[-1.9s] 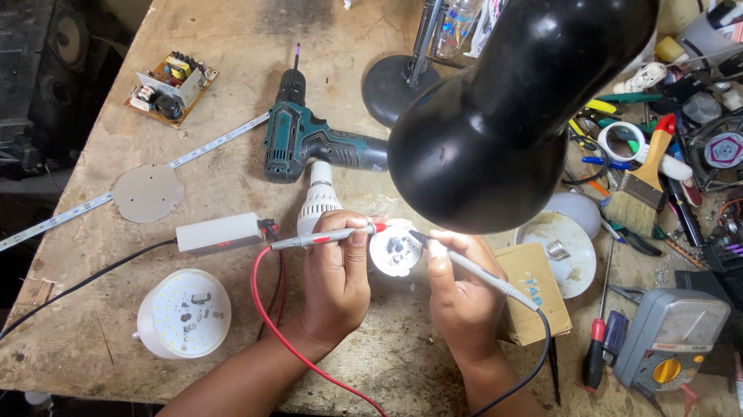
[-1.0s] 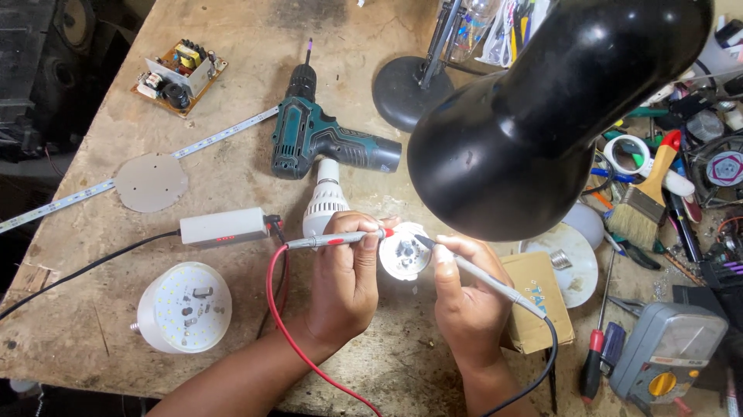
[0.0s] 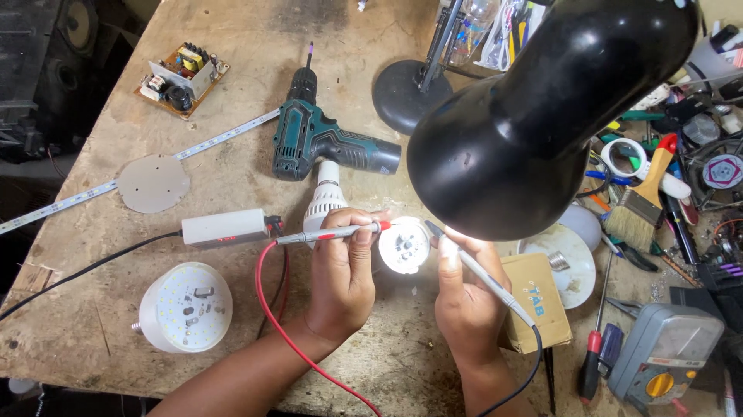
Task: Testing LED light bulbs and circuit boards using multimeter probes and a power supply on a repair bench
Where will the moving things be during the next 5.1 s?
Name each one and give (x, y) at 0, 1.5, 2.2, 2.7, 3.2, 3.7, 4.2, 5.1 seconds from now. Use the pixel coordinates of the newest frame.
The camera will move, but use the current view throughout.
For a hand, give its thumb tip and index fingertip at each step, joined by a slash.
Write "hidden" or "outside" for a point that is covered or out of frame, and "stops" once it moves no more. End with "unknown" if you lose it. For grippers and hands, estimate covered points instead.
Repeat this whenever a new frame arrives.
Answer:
grey test probe with red tip and lead: (332, 234) (340, 251) (348, 253) (350, 254) (349, 253) stops
grey test probe with black tip and lead: (479, 272) (487, 282) (486, 286) stops
left hand: (361, 229)/(371, 224) (366, 244)/(374, 236) (374, 246)/(380, 237) (377, 246)/(384, 237) (378, 247)/(382, 239) (377, 247)/(381, 239) stops
right hand: (448, 244)/(446, 232) (449, 256)/(450, 251) (450, 260)/(451, 253) (449, 261)/(448, 251) (450, 261)/(448, 252) stops

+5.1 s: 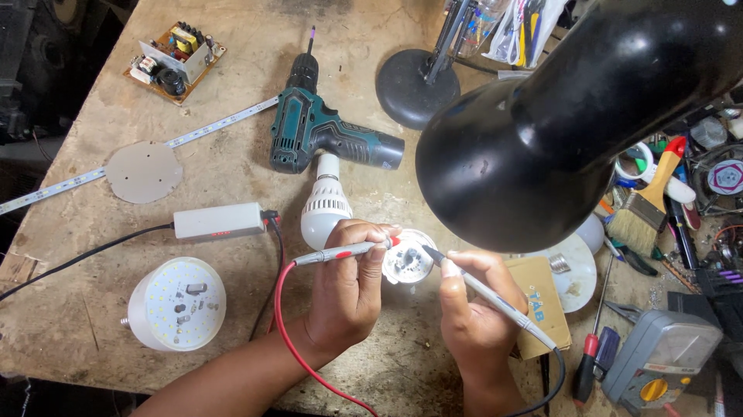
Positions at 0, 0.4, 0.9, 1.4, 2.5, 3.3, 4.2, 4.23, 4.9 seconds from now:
grey test probe with black tip and lead: (489, 295) (489, 293) (490, 292) (491, 291) (441, 283) (507, 275) (494, 276) stops
right hand: (450, 265)/(450, 260) (453, 268)/(449, 259) (450, 265)/(448, 259) (448, 263)/(447, 257) (383, 278)/(438, 231) (466, 246)/(470, 233) (454, 254)/(452, 257) stops

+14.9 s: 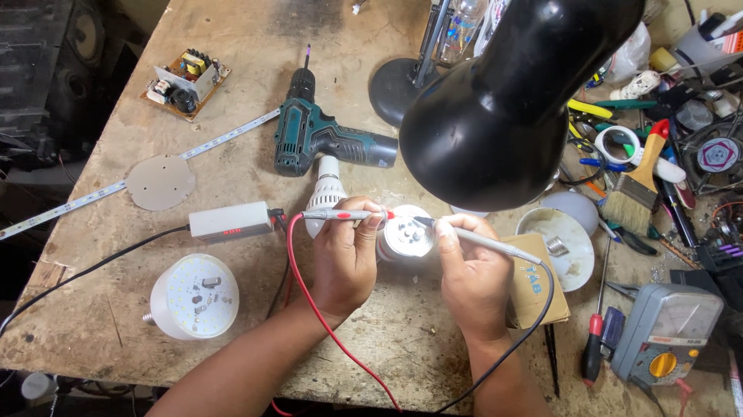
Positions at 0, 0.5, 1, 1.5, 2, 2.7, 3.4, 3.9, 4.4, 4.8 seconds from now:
grey test probe with red tip and lead: (346, 214) (346, 216) (346, 217) (350, 215) (349, 215) (300, 230) (337, 349) (347, 369) (343, 372) (341, 365)
grey test probe with black tip and lead: (478, 240) (477, 239) (477, 240) (483, 239) (482, 239) (492, 246) (547, 282) (592, 371) (563, 330) (569, 304)
small brown cardboard box: (535, 280) (535, 280) (535, 280) (535, 280) (535, 280) (535, 280) (535, 280) (514, 277) (501, 251) (508, 227)
left hand: (374, 214)/(376, 213) (375, 214)/(379, 213) (376, 216)/(377, 214) (366, 220)/(378, 220) (366, 219)/(377, 216) (320, 223)/(333, 209) (367, 328)/(366, 311) (364, 350)/(368, 339) (360, 354)/(365, 341) (356, 353)/(359, 340)
right hand: (442, 225)/(441, 224) (441, 225)/(442, 224) (438, 227)/(436, 227) (445, 225)/(445, 228) (445, 224)/(446, 226) (459, 223)/(465, 219) (540, 257)/(532, 235) (518, 346)/(605, 326) (498, 314)/(569, 297) (505, 290)/(574, 278)

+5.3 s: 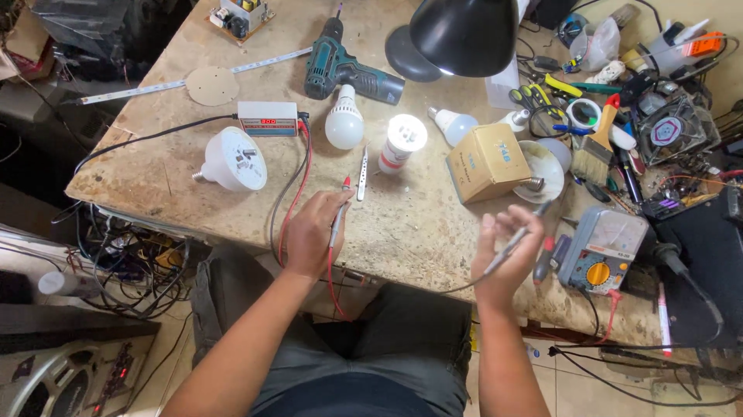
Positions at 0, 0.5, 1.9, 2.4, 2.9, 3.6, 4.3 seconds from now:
grey test probe with red tip and lead: (339, 214) (338, 212) (346, 203) (348, 208) (350, 211) (343, 207) (343, 199)
grey test probe with black tip and lead: (513, 243) (447, 240) hidden hidden (444, 241) (452, 181) (420, 160)
right hand: (485, 215)/(513, 210) (424, 230)/(436, 220) unknown

